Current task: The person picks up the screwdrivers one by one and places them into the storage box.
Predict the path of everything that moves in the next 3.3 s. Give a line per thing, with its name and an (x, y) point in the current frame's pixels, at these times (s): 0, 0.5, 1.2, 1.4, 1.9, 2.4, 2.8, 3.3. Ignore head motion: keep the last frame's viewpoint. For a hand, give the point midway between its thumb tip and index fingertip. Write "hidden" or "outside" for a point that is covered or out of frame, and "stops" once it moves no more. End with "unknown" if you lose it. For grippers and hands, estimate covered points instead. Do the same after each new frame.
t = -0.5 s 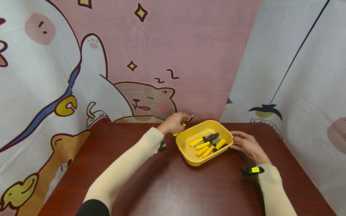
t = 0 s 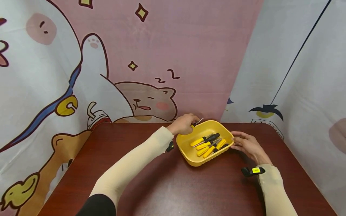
yellow-handled screwdriver: (194, 125) (200, 127) (205, 132) (205, 133) hidden hidden hidden hidden
left hand: (200, 125) (205, 129) (209, 135) (207, 137) (207, 139) (206, 139) (207, 139) (208, 137)

